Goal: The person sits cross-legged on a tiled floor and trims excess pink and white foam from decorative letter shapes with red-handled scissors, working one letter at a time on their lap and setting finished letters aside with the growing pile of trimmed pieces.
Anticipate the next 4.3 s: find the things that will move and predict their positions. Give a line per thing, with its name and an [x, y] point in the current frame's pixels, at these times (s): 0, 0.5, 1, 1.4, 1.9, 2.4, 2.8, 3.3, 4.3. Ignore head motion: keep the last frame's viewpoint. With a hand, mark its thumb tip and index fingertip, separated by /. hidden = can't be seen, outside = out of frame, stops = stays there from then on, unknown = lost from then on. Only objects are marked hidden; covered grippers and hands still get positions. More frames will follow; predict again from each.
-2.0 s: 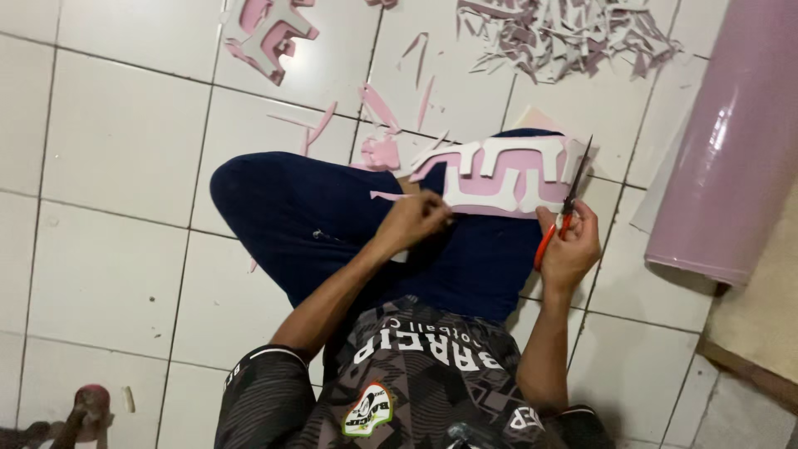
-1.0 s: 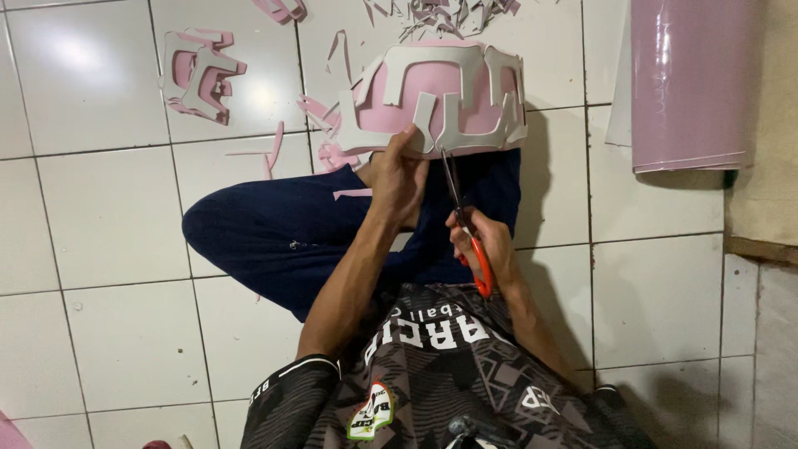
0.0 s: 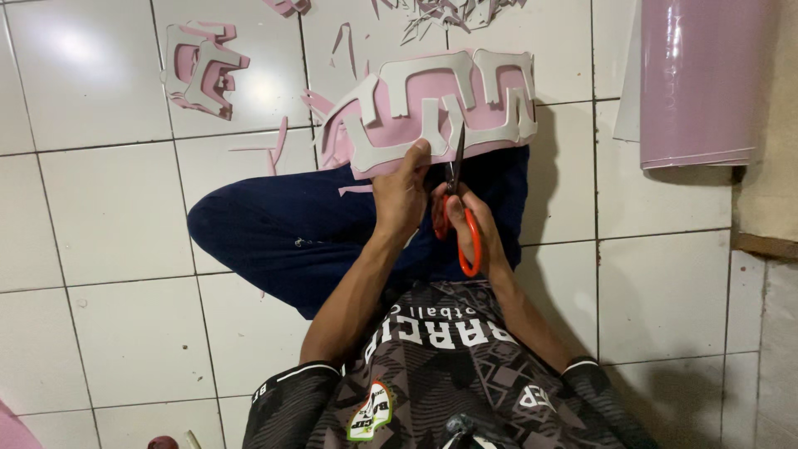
red-handled scissors: [455, 200] [456, 191] [456, 189] [476, 177] [493, 174] [478, 188] [485, 207] [455, 226] [462, 192]
pink foam sheet with white shapes: [436, 112] [441, 119] [435, 108] [436, 105] [451, 93] [440, 99] [441, 104] [425, 112] [436, 126]
pink and white foam letter: hidden hidden hidden hidden hidden hidden hidden [423, 165] [396, 200]
left hand: [418, 147]/[421, 145] [417, 160]/[421, 172] [396, 128]/[394, 118] [408, 140]/[407, 123] [401, 161]/[407, 142] [411, 148]/[405, 113] [394, 133]/[395, 105] [383, 145]/[375, 121] [355, 163]/[360, 143]
right hand: [452, 200]/[434, 198] [454, 191]/[441, 205] [459, 188]/[444, 202] [470, 177]/[466, 197] [482, 189]/[500, 188] [459, 179]/[447, 191] [446, 187]/[462, 204] [421, 207]/[417, 210] [446, 198]/[445, 206]

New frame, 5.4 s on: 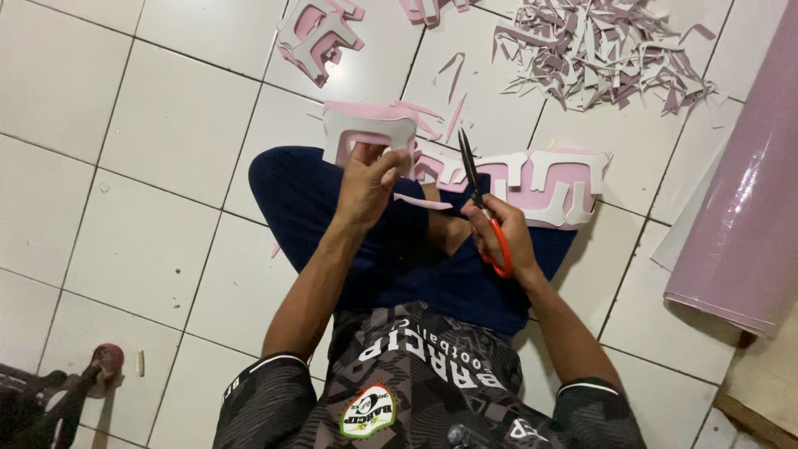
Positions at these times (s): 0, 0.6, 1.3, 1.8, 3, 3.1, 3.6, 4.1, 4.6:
red-handled scissors: [481, 207] [464, 198] [473, 215] [473, 218] [493, 204] [493, 200] [499, 201] [524, 218] [518, 225]
pink foam sheet with white shapes: [524, 185] [524, 185] [524, 185] [524, 185] [524, 185] [524, 185] [524, 185] [524, 185] [502, 169]
pink and white foam letter: [370, 130] [389, 133] [403, 133] [425, 162] [407, 155] [393, 134] [387, 131] [441, 13] [441, 13]
left hand: [399, 156]/[392, 129] [425, 148]/[427, 143] [430, 176]/[428, 145] [441, 177]/[437, 164] [405, 137]/[419, 136] [374, 113]/[393, 106] [392, 133]/[392, 120] [442, 85]/[436, 91] [443, 146]/[437, 146]
right hand: [470, 209]/[467, 216] [460, 204]/[443, 205] [466, 221]/[455, 230] [468, 218]/[463, 238] [496, 205]/[472, 215] [500, 200]/[471, 210] [507, 191]/[478, 205] [525, 213]/[502, 210] [515, 218]/[498, 224]

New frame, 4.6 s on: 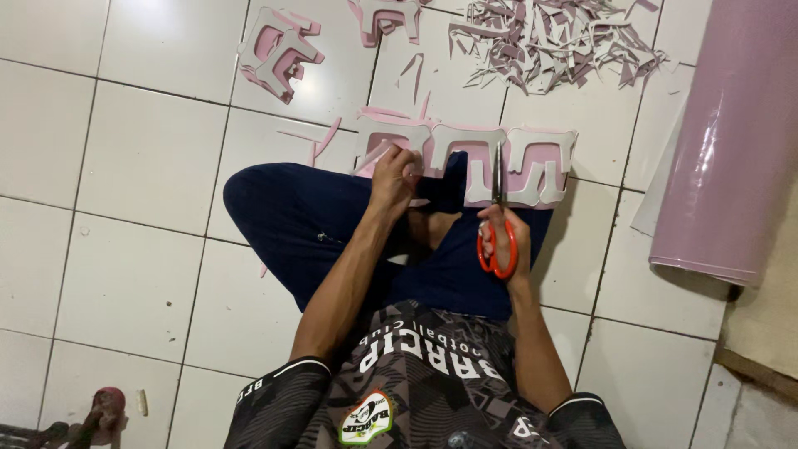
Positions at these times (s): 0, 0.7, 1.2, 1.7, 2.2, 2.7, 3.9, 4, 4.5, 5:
red-handled scissors: [497, 215] [452, 234] [453, 227] [472, 214] [445, 221] [452, 226] [463, 232] [462, 226] [469, 221] [491, 210]
pink foam sheet with white shapes: [471, 162] [473, 171] [470, 175] [507, 175] stops
pink and white foam letter: [393, 140] [398, 166] [398, 174] [366, 169] [369, 158] [385, 154] [419, 180] [419, 180] [409, 205] [386, 160]
left hand: [415, 148]/[409, 148] [423, 172]/[419, 183] [422, 182]/[421, 191] [386, 172]/[382, 175] [403, 167]/[399, 176] [413, 191]/[408, 170] [418, 167]/[412, 131] [418, 156]/[417, 132] [424, 182]/[426, 147] [383, 151]/[385, 143]
right hand: [493, 207]/[479, 216] [445, 236]/[436, 232] [448, 224]/[436, 230] [475, 210]/[454, 224] [441, 227]/[429, 231] [453, 235]/[439, 236] [455, 232]/[447, 246] [454, 229]/[446, 243] [469, 231]/[453, 227] [488, 209]/[470, 216]

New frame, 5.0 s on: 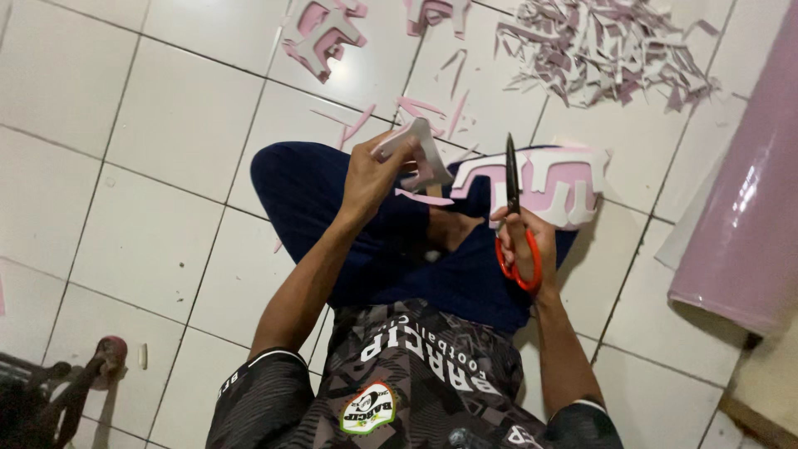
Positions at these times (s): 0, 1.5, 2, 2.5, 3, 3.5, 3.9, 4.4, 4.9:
red-handled scissors: [515, 217] [563, 240] [518, 253] [499, 240] [504, 236] [510, 233] [539, 236] [563, 245] [542, 238]
pink foam sheet with white shapes: [536, 185] [511, 168] [531, 154] [529, 163] [522, 168] [520, 164] [522, 143] [536, 159] [520, 150]
pink and white foam letter: [418, 152] [463, 9] stops
left hand: [415, 142]/[418, 134] [454, 177]/[455, 179] [499, 151]/[497, 162] [493, 172]/[484, 159] [491, 186]/[485, 177] [485, 172]/[486, 162] [493, 175]/[495, 168] [496, 188]/[508, 164] [489, 163]/[494, 147]
right hand: [513, 216]/[492, 221] [572, 228]/[552, 225] [515, 252]/[498, 259] [495, 236]/[481, 236] [498, 234]/[484, 244] [510, 234]/[491, 247] [541, 240]/[523, 250] [560, 254]/[544, 261] [543, 244]/[517, 250]

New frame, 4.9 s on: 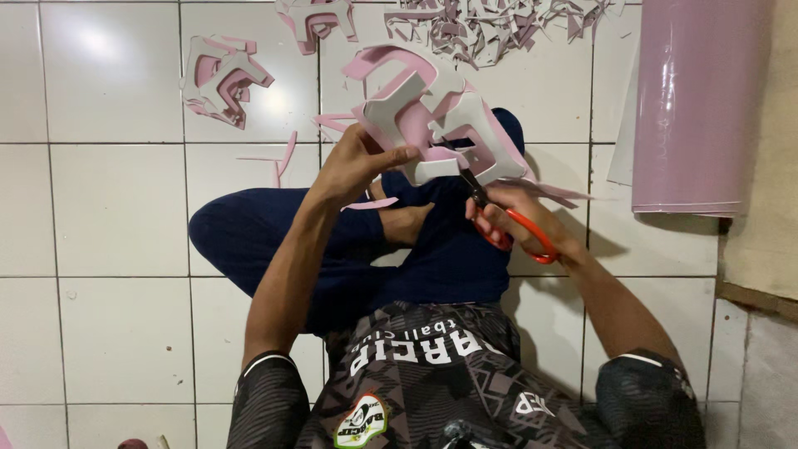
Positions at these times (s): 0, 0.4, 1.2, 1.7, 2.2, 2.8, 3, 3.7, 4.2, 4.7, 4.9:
red-handled scissors: [486, 203] [476, 210] [451, 206] [494, 218] [536, 189] [518, 210] [580, 190] [473, 244] [467, 239] [466, 235] [467, 251]
pink foam sheet with white shapes: [443, 127] [449, 139] [471, 182] [483, 170] [493, 147] [471, 144] [473, 126] [465, 140] [467, 154] [468, 160] [464, 162]
pink and white foam letter: hidden hidden hidden hidden hidden hidden hidden [455, 177] [476, 190] [476, 198] [452, 212]
left hand: [412, 151]/[414, 133] [412, 153]/[410, 132] [423, 389]/[458, 355] [417, 144]/[407, 145] [433, 145]/[431, 141] [401, 122]/[411, 104] [441, 133]/[440, 108] [420, 147]/[416, 121] [432, 164]/[419, 133] [432, 170]/[424, 137] [415, 169]/[415, 141]
right hand: [486, 209]/[471, 221] [473, 205]/[452, 215] [439, 212]/[445, 207] [481, 232]/[491, 206] [512, 192]/[531, 182] [511, 199]/[514, 192] [558, 190]/[558, 187] [453, 231]/[446, 223] [448, 221]/[444, 227] [455, 222]/[450, 233] [448, 236]/[450, 242]

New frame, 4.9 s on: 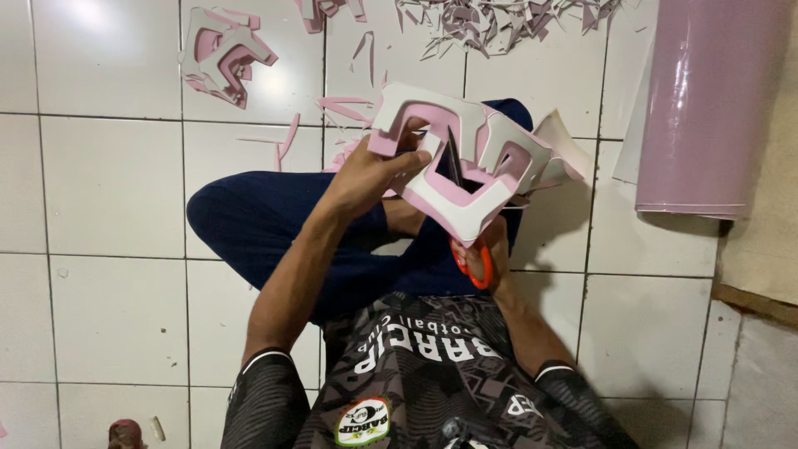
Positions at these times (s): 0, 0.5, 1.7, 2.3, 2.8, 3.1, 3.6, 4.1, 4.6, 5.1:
red-handled scissors: [469, 243] [476, 215] [421, 163] [432, 169] [426, 183] [434, 185] [428, 183] [435, 180] [484, 144] [486, 139]
pink foam sheet with white shapes: [474, 152] [463, 182] [469, 203] stops
pink and white foam letter: [456, 203] [412, 203] [316, 102] [311, 91] [334, 102] [364, 131] [363, 140] [373, 155] [310, 120] [309, 116]
left hand: [422, 157]/[422, 128] [390, 149]/[406, 107] [344, 103]/[340, 101] [357, 128]/[347, 100] [366, 129]/[360, 105] [386, 143]/[384, 136] [365, 116]/[366, 89] [380, 139]/[376, 107] [301, 111]/[312, 97] [305, 113]/[304, 103]
right hand: [451, 228]/[452, 234] [472, 223]/[461, 231] [412, 171]/[402, 169] [422, 173]/[411, 176] [425, 191]/[416, 199] [427, 188]/[425, 202] [423, 190]/[419, 199] [434, 187]/[424, 196] [487, 139]/[461, 159] [491, 124]/[470, 145]

